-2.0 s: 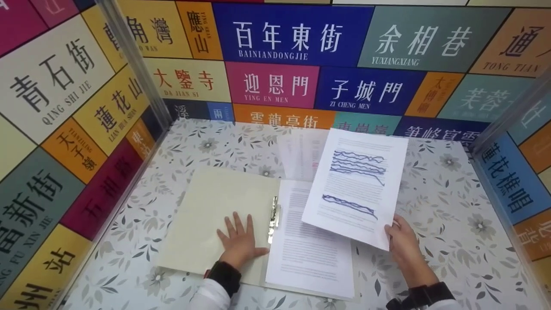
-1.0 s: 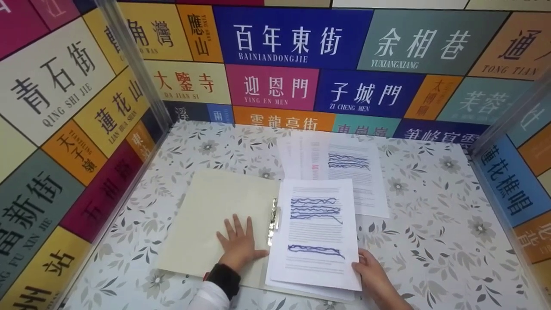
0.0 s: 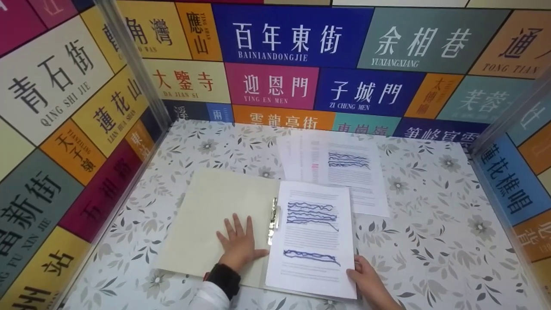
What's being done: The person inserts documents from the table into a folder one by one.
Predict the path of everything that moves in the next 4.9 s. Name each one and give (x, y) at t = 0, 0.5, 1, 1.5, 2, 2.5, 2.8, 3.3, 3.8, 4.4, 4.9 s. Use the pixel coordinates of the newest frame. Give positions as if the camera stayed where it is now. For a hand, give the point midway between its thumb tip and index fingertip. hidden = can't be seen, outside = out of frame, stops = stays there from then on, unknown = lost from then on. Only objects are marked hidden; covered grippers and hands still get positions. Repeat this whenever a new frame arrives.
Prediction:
right hand: (354, 258) (355, 256) (359, 252) (373, 233) (378, 194) (382, 176) (383, 183) (384, 197) stops

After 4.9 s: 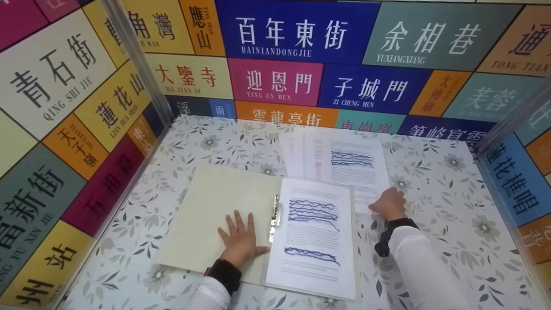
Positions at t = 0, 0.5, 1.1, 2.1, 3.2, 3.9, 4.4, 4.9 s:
sheet with one blue scribbled block: (354, 169) (354, 168) (353, 168) (378, 165) hidden hidden (318, 227) (313, 234)
right hand: (385, 196) (387, 193) (392, 190) (421, 188) unknown

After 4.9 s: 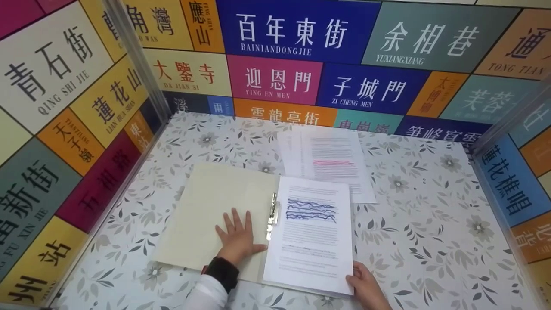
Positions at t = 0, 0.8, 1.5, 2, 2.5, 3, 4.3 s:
right hand: (353, 265) (352, 265) (350, 266) (357, 266) (376, 233) (377, 190) (366, 185)

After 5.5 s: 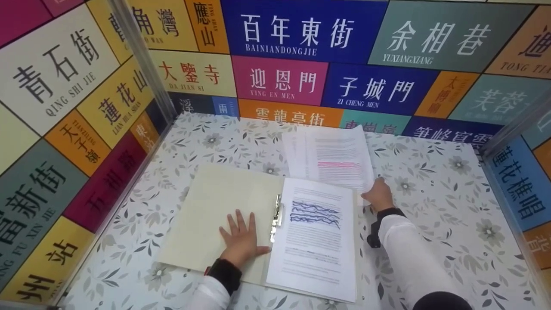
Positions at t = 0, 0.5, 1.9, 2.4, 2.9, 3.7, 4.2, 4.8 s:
sheet with pink highlighting: (339, 164) (343, 166) hidden hidden (397, 170) (342, 202) (327, 223) (316, 234)
right hand: (374, 184) (387, 183) unknown

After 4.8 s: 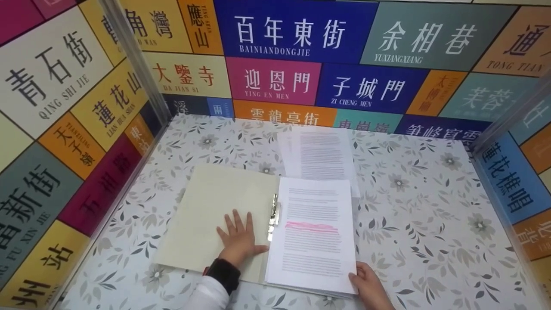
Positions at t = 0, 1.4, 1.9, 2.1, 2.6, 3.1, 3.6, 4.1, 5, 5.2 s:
right hand: (355, 263) (360, 261) (382, 233) (392, 215) (372, 172) (356, 173) (353, 181) stops

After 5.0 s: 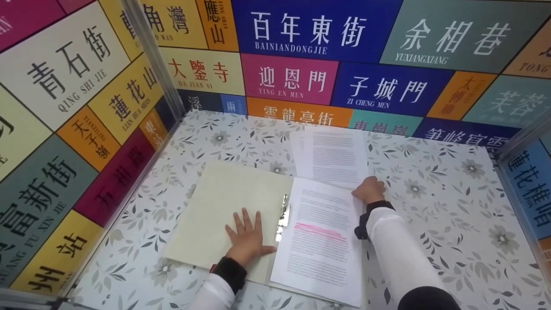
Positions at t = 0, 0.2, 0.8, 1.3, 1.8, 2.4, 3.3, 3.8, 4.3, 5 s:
plain printed sheet: (336, 162) (335, 162) (335, 161) (334, 162) (337, 160) (348, 164) (383, 168) (410, 172) (366, 204) (330, 233)
right hand: (368, 183) (367, 184) (368, 181) (364, 182) (365, 183) (393, 175) unknown

